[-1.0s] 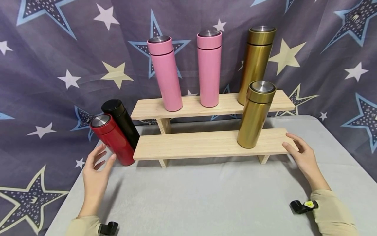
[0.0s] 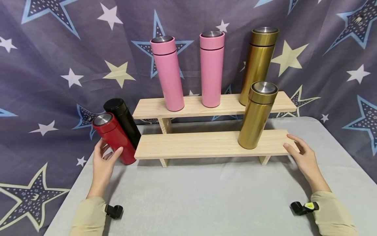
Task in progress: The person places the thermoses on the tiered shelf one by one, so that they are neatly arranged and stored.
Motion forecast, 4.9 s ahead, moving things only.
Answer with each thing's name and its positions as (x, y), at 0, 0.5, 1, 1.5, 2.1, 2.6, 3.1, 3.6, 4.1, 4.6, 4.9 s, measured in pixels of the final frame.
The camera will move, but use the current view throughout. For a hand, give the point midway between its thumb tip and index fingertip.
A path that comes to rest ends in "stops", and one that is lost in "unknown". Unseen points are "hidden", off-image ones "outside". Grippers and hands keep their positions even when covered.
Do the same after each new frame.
red thermos: (116, 139) (116, 139) (116, 138) (114, 139) (104, 136) (99, 133) (106, 131) (123, 131) (139, 131) (154, 130) (163, 128)
left hand: (109, 142) (114, 140) (115, 139) (114, 139) (105, 137) (101, 136) (109, 135) (124, 135) (140, 135) (154, 132) (163, 131)

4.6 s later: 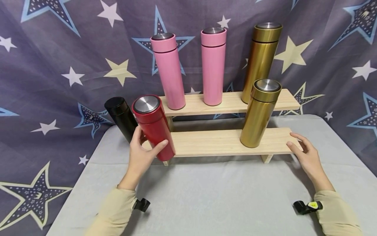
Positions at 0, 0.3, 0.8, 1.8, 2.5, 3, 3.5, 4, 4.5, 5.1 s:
red thermos: (155, 128) (164, 127) (178, 124) (200, 120) (210, 116) (214, 115) stops
left hand: (156, 131) (164, 129) (177, 126) (198, 121) (207, 116) (210, 114) (211, 114) (211, 114) (207, 116) (197, 123)

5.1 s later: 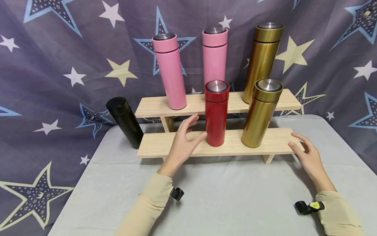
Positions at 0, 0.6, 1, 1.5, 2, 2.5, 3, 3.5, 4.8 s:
left hand: (198, 123) (180, 131) (165, 133) (151, 137) (136, 140) (128, 139) (124, 135) (122, 131) (125, 123)

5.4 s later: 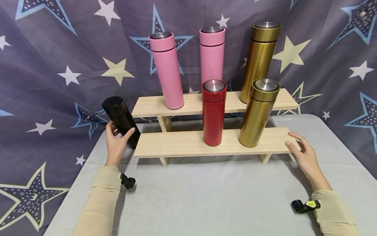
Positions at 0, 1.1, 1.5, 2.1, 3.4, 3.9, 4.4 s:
black thermos: (122, 122) (111, 122) (106, 119) (109, 115) (139, 114) (149, 113) (159, 114)
left hand: (121, 123) (110, 124) (108, 122) (112, 120) (140, 120) (150, 119) (158, 119)

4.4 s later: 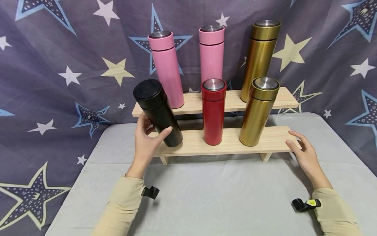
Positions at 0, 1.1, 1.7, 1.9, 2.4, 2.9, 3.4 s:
black thermos: (159, 113) (167, 115) stops
left hand: (158, 119) (164, 118) (164, 116) (164, 116) (164, 116) (163, 122) (157, 135)

